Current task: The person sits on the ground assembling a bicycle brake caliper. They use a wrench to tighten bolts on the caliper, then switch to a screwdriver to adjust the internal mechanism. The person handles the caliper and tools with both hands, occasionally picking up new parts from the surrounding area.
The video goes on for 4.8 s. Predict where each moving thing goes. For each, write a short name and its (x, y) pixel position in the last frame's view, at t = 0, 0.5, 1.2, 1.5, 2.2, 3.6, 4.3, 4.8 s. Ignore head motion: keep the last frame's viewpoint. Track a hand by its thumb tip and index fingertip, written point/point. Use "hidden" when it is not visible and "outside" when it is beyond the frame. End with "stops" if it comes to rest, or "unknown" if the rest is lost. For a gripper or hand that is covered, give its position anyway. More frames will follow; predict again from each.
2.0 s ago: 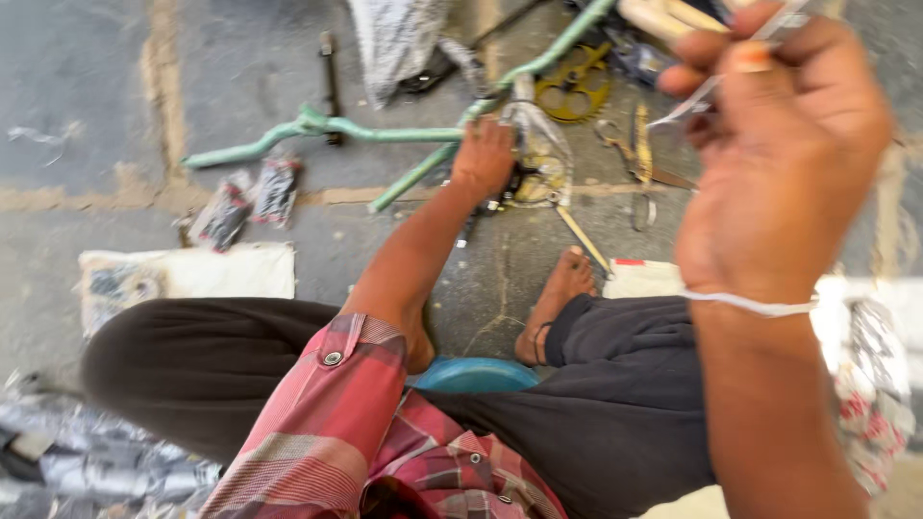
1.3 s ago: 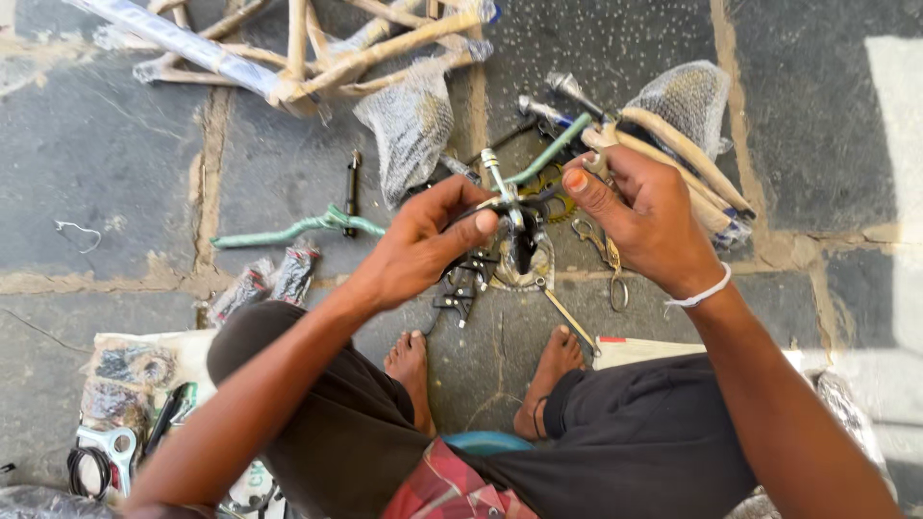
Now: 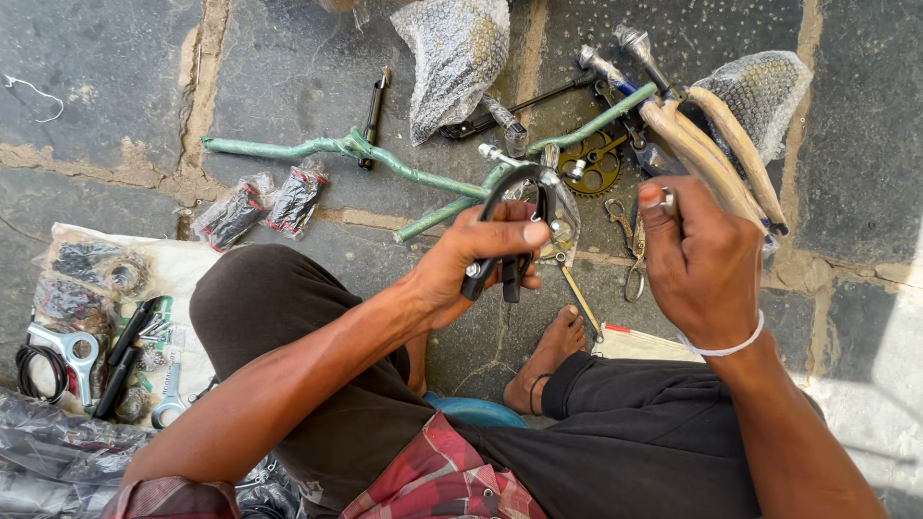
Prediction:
black bicycle brake caliper: (516, 219) (571, 279) (565, 266) (566, 274) (538, 234) (563, 280) (567, 289) (568, 290)
small open-end wrench: (669, 209) (639, 234) (655, 256) (643, 269) (611, 304) (654, 245) (651, 251) (646, 254)
left hand: (535, 226)/(544, 220) (552, 310)/(553, 213) (509, 295)/(524, 262) (527, 307)/(546, 243) (544, 300)/(556, 208) (543, 334)/(569, 252) (549, 351)/(570, 259) (552, 352)/(569, 256)
right hand: (643, 192)/(649, 196) (613, 233)/(624, 239) (682, 269)/(678, 261) (706, 262)/(701, 257) (618, 264)/(613, 223) (639, 238)/(640, 225) (629, 237)/(648, 251) (621, 237)/(651, 256)

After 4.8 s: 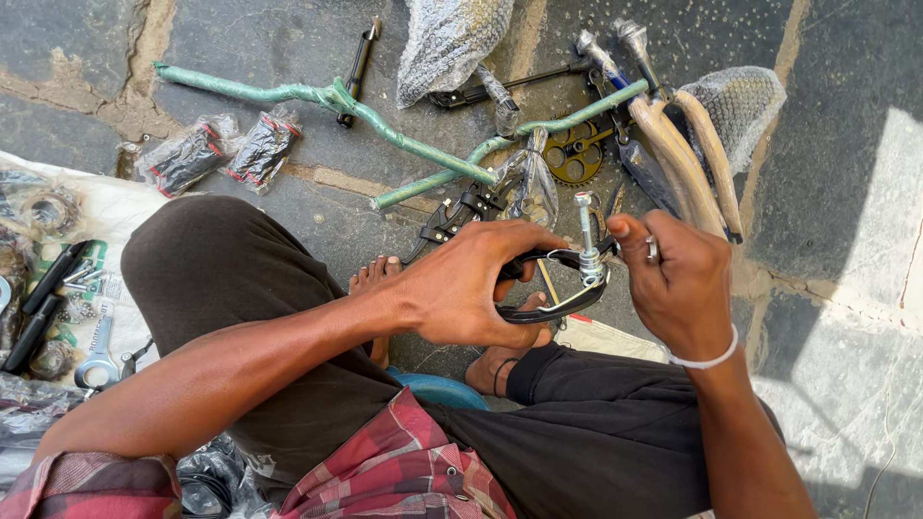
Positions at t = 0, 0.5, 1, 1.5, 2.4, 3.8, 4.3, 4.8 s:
black bicycle brake caliper: (562, 277) (559, 277) (530, 241) (524, 250) (513, 254) (506, 252) (520, 235) (520, 240)
small open-end wrench: (637, 248) (636, 248) (654, 236) (584, 232) (573, 232) hidden (582, 306) (555, 266)
left hand: (541, 338)/(566, 242) (538, 337)/(560, 244) (539, 296)/(544, 238) (537, 291)/(525, 280) (528, 282)/(506, 293) (514, 298)/(496, 240) (514, 291)/(525, 174) (507, 292)/(525, 172)
right hand: (617, 228)/(640, 250) (616, 223)/(637, 253) (632, 241)/(634, 225) (601, 240)/(573, 227) (583, 241)/(567, 229) (579, 250)/(570, 233) (575, 268)/(553, 255) (551, 265)/(540, 248)

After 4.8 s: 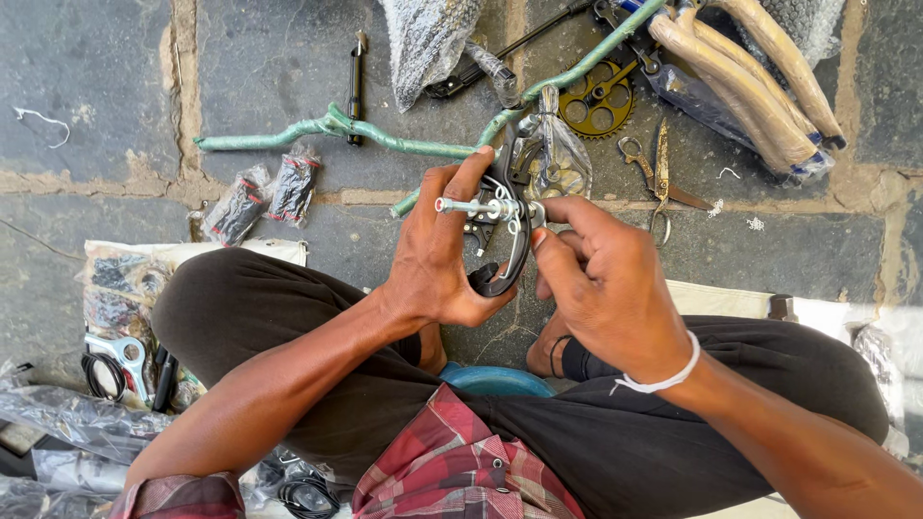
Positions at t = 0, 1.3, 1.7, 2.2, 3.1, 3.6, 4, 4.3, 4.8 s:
black bicycle brake caliper: (502, 219) (520, 215) (518, 213) (501, 204) (494, 197) (497, 199) (486, 168) (486, 197) (528, 234)
small open-end wrench: (545, 238) (559, 252) (553, 235) (534, 204) (525, 190) (548, 200) (566, 208) (640, 156) (606, 199)
left hand: (509, 274)/(481, 148) (531, 248)/(482, 135) (533, 256)/(483, 135) (523, 239)/(469, 130) (512, 234)/(463, 125) (504, 222)/(469, 118) (505, 227)/(473, 103) (508, 246)/(514, 169) (525, 289)/(537, 211)
right hand: (536, 238)/(528, 221) (561, 223)/(539, 190) (560, 225)/(546, 188) (539, 212)/(535, 172) (525, 195)/(525, 157) (540, 199)/(527, 170) (556, 217)/(554, 199) (639, 180)/(626, 154) (626, 210)/(582, 202)

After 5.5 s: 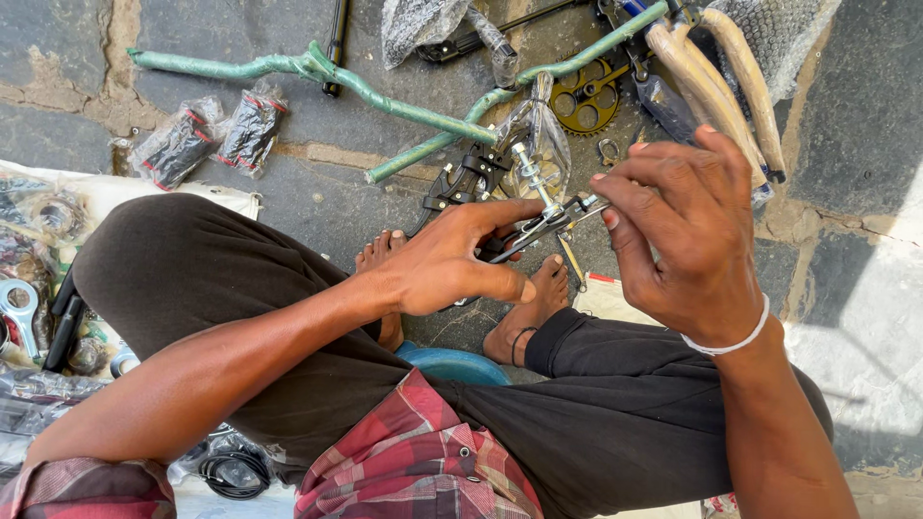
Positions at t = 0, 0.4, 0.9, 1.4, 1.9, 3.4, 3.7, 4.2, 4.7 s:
black bicycle brake caliper: (526, 234) (522, 241) (518, 238) (520, 237) (535, 248) (528, 259) (534, 262) (489, 296) (497, 289)
small open-end wrench: (594, 211) (602, 220) (642, 183) (669, 201) (582, 222) (562, 240) (578, 243) (549, 254) (522, 264)
left hand: (519, 293)/(537, 206) (515, 301)/(548, 241) (516, 295)/(547, 224) (543, 267)/(544, 249) (556, 283)/(559, 237) (563, 289)/(538, 298) (561, 298)/(542, 300) (554, 283)/(533, 301) (551, 292)/(545, 284)
right hand: (613, 214)/(596, 185) (637, 235)/(617, 153) (690, 170)/(706, 112) (701, 185)/(724, 143) (588, 236)/(581, 200) (574, 237)/(553, 217) (591, 240)/(574, 220) (559, 280)/(503, 262) (555, 266)/(544, 250)

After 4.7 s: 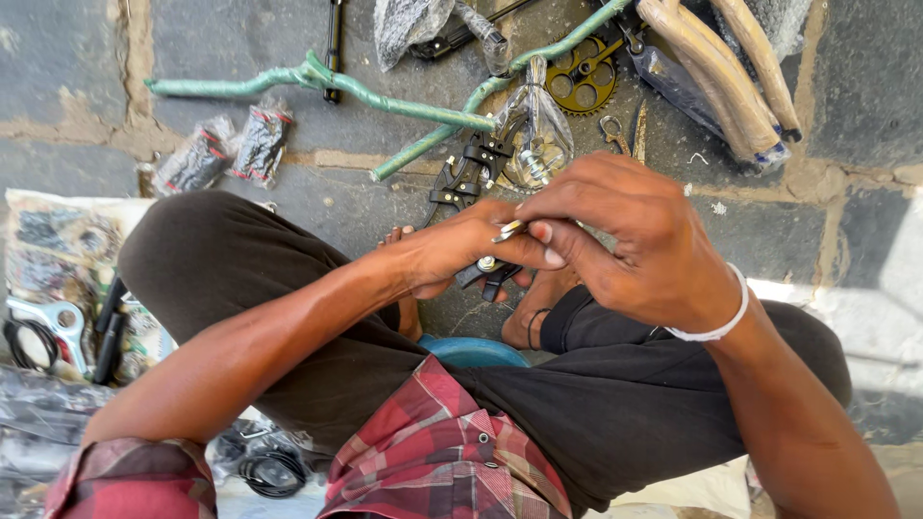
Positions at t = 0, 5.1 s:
black bicycle brake caliper: (498, 265) (476, 185)
left hand: (549, 262)/(545, 258) (441, 206)/(462, 167)
right hand: (544, 231)/(530, 214) (666, 431)/(678, 447)

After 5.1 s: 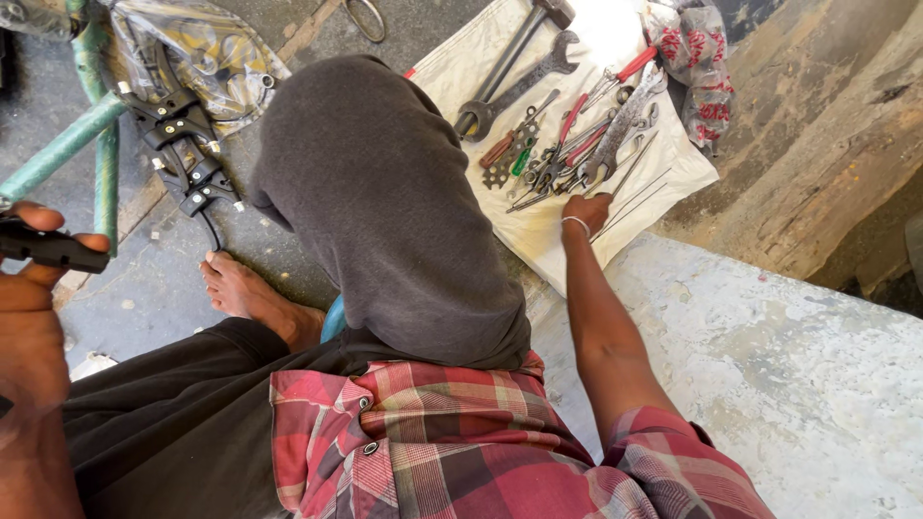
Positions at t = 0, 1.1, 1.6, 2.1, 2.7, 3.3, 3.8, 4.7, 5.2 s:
black bicycle brake caliper: (36, 242) outside outside outside outside outside outside outside outside
small open-end wrench: hidden hidden outside outside outside outside outside outside (24, 207)
long L-shaped socket wrench: (630, 169) (616, 108) outside (192, 134) (145, 79) (59, 188) (14, 252) (65, 199) (112, 157)
left hand: outside/(14, 235) outside outside outside outside outside outside (83, 241)/outside (203, 293)/outside
right hand: (583, 183)/(604, 185) (613, 105)/(605, 101) outside (162, 136)/(82, 62) (217, 124)/(207, 87) (165, 273)/(96, 179) (140, 334)/(46, 233) (147, 260)/(102, 206) (201, 236)/(161, 178)

